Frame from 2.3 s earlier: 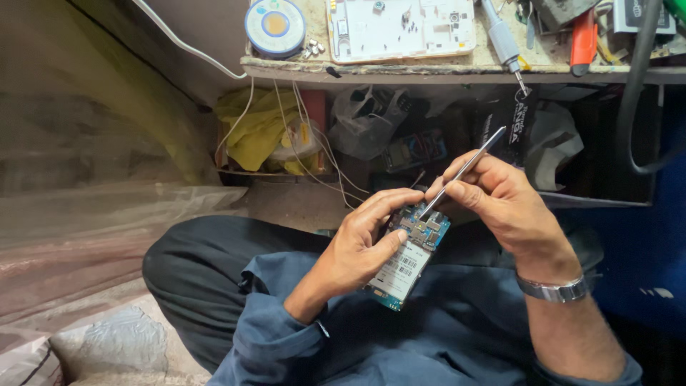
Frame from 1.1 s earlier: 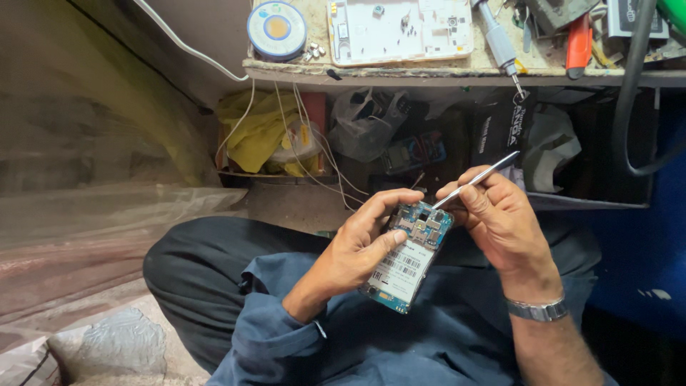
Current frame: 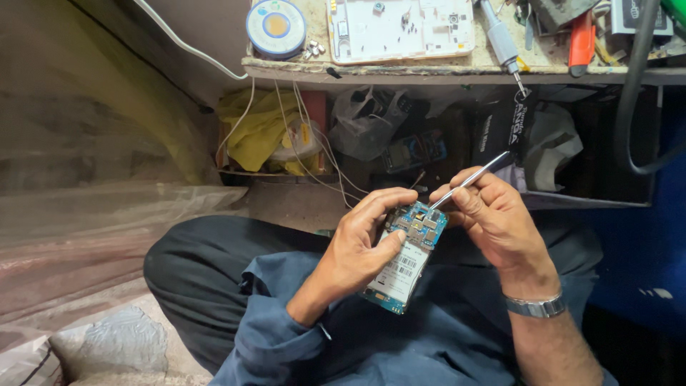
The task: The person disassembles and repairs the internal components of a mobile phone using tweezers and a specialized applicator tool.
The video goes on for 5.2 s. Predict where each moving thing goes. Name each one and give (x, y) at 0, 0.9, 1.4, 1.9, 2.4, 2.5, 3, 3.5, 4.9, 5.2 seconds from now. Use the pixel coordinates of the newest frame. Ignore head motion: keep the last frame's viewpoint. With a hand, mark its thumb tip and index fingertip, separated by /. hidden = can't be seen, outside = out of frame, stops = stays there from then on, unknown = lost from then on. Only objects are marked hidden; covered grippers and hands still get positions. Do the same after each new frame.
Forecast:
opened phone with exposed circuit board: (405, 257) (404, 253) (403, 247) (405, 246) (403, 252) (404, 252) (401, 251) (406, 256) (378, 250) (377, 247)
metal tweezers: (468, 181) (475, 199) (465, 201) (460, 209) (453, 211) (456, 209) (453, 207) (455, 212) (418, 203) (420, 200)
left hand: (401, 238)/(412, 199) (397, 234)/(411, 193) (398, 231)/(401, 178) (407, 230)/(402, 190) (399, 227)/(401, 208) (401, 230)/(396, 196) (401, 232)/(396, 197) (410, 238)/(408, 200) (392, 215)/(389, 173) (390, 278)/(390, 243)
right hand: (465, 191)/(453, 184) (445, 213)/(443, 210) (434, 218)/(433, 201) (430, 226)/(428, 215) (429, 228)/(422, 217) (432, 226)/(422, 217) (432, 221)/(422, 219) (435, 226)/(423, 218) (405, 225)/(395, 219) (406, 221)/(394, 223)

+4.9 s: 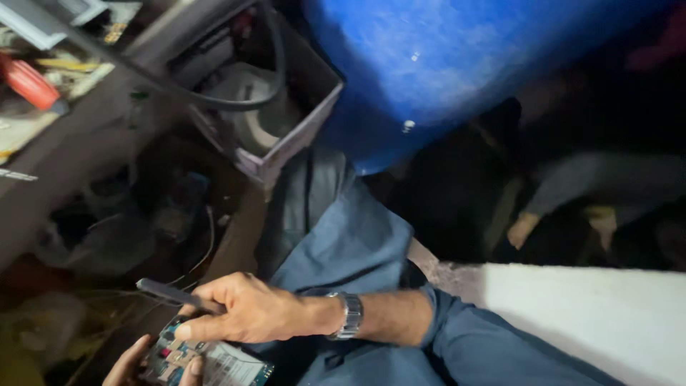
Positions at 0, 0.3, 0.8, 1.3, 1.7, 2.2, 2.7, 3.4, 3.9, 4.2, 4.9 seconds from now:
opened phone with exposed circuit board: (206, 362) (211, 352) (217, 357) (232, 350) (219, 348) (214, 337) (222, 338) (234, 336) (231, 338) (233, 339) (237, 335)
metal tweezers: (184, 298) (186, 291) (193, 297) (228, 285) (234, 278) (255, 291) (243, 271) (235, 264) stops
left hand: (197, 309)/(149, 290) (265, 338)/(231, 320) (187, 310)/(150, 286) (225, 346)/(184, 315) (213, 343)/(170, 313) (211, 328)/(164, 303) (218, 331)/(176, 301) (217, 329)/(192, 305) (214, 335)/(183, 306) (213, 336)/(191, 307) (215, 323)/(204, 298)
right hand: (187, 336)/(185, 329) (187, 328)/(192, 329) (191, 328)/(191, 331) (235, 314)/(220, 316) (231, 323)/(223, 303) (234, 316)/(248, 310) (235, 304)/(230, 294) (232, 297)/(227, 293) (229, 300)/(225, 293) (230, 299)/(229, 293) (230, 305)/(227, 295)

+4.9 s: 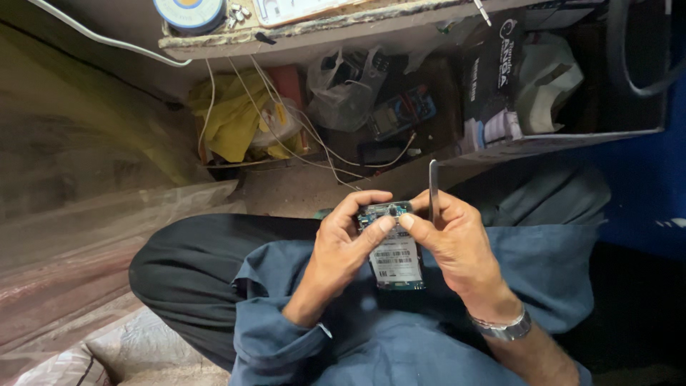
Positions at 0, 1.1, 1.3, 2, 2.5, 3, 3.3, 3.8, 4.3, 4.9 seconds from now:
left hand: (390, 223)/(389, 198) (390, 221)/(389, 202) (392, 224)/(390, 204) (394, 223)/(390, 204) (396, 223)/(390, 204) (396, 222)/(390, 202) (400, 225)/(396, 201) (399, 241)/(391, 202) stops
right hand: (405, 220)/(406, 211) (411, 220)/(401, 207) (415, 214)/(405, 206) (417, 214)/(405, 207) (415, 214)/(405, 206) (414, 215)/(403, 208) stops

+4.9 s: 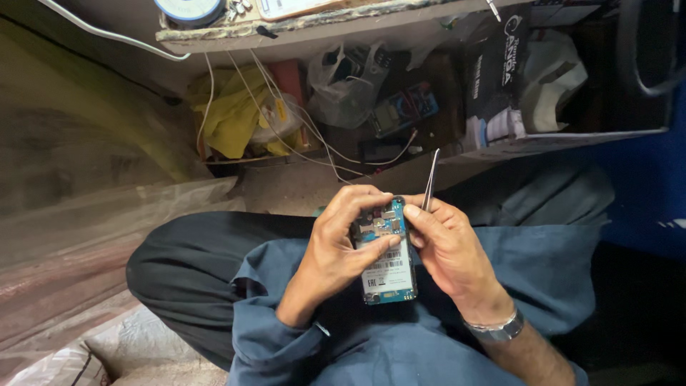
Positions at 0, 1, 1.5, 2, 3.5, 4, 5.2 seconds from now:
metal tweezers: (429, 188) (427, 189) (425, 187) (427, 187) (432, 191) (429, 190) (427, 213)
left hand: (394, 241)/(386, 199) (394, 241)/(383, 198) (391, 240)/(382, 198) (391, 241)/(379, 199) (394, 244)/(386, 197) (388, 227)/(361, 171) (375, 232)/(366, 204)
right hand: (412, 209)/(395, 204) (405, 212)/(392, 206) (403, 217)/(389, 204) (402, 219)/(389, 205) (405, 218)/(396, 208) (401, 214)/(392, 205) (390, 233)/(390, 216)

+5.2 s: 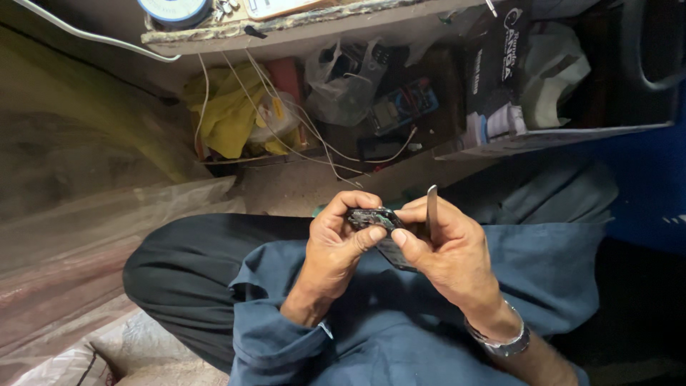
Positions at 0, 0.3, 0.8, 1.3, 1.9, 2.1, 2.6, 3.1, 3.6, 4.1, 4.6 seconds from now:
opened phone with exposed circuit board: (388, 238) (391, 231) (397, 233) (396, 259) (398, 255) (396, 255) (393, 249) (394, 244) (385, 238) (393, 243) (390, 247)
metal tweezers: (433, 214) (430, 227) (430, 231) (420, 199) (424, 197) (424, 195) (434, 187) (442, 181) (440, 189) (456, 197) (455, 196)
left hand: (381, 233)/(372, 205) (384, 240)/(379, 214) (389, 241)/(385, 220) (387, 226)/(386, 216) (392, 226)/(390, 216) (391, 224)/(388, 212) (393, 249)/(370, 176) (386, 241)/(367, 178) (395, 235)/(386, 188) (400, 240)/(386, 195) (400, 239)/(385, 194)
right hand: (396, 235)/(395, 217) (396, 234)/(397, 218) (399, 240)/(403, 222) (403, 223)/(394, 220) (400, 220)/(402, 220) (399, 218)/(400, 218) (416, 201)/(412, 207) (423, 196)/(415, 202) (411, 208)/(407, 207) (414, 213)/(407, 204) (414, 215)/(407, 206)

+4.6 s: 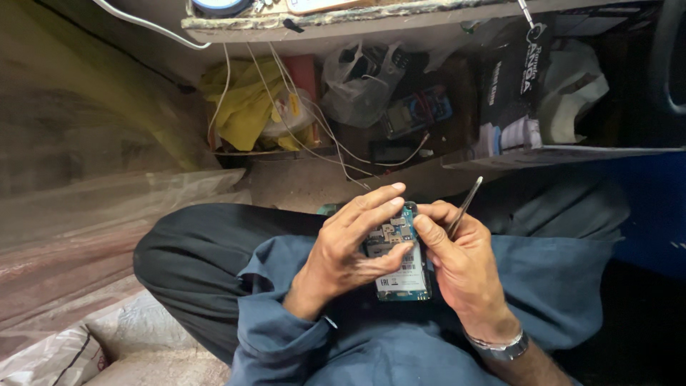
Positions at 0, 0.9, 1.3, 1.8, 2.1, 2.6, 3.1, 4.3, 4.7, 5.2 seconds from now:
opened phone with exposed circuit board: (398, 252) (389, 245) (387, 249) (379, 248) (378, 247) (377, 246) (375, 263) (378, 265) (380, 239) (390, 237)
metal tweezers: (464, 208) (461, 203) (456, 204) (433, 204) (432, 205) (433, 211) (429, 244) (427, 255) (428, 206) (433, 197)
left hand: (409, 245)/(400, 199) (405, 239)/(389, 209) (401, 235)/(387, 219) (394, 234)/(379, 221) (395, 234)/(381, 219) (393, 234)/(381, 225) (370, 229)/(376, 210) (368, 234)/(385, 209) (389, 222)/(369, 192) (387, 235)/(378, 191)
right hand: (422, 223)/(416, 214) (419, 225)/(415, 217) (416, 224)/(416, 221) (409, 222)/(401, 215) (407, 223)/(403, 220) (403, 228)/(401, 224) (389, 257)/(390, 226) (384, 266)/(390, 229) (404, 223)/(399, 209) (414, 215)/(404, 202)

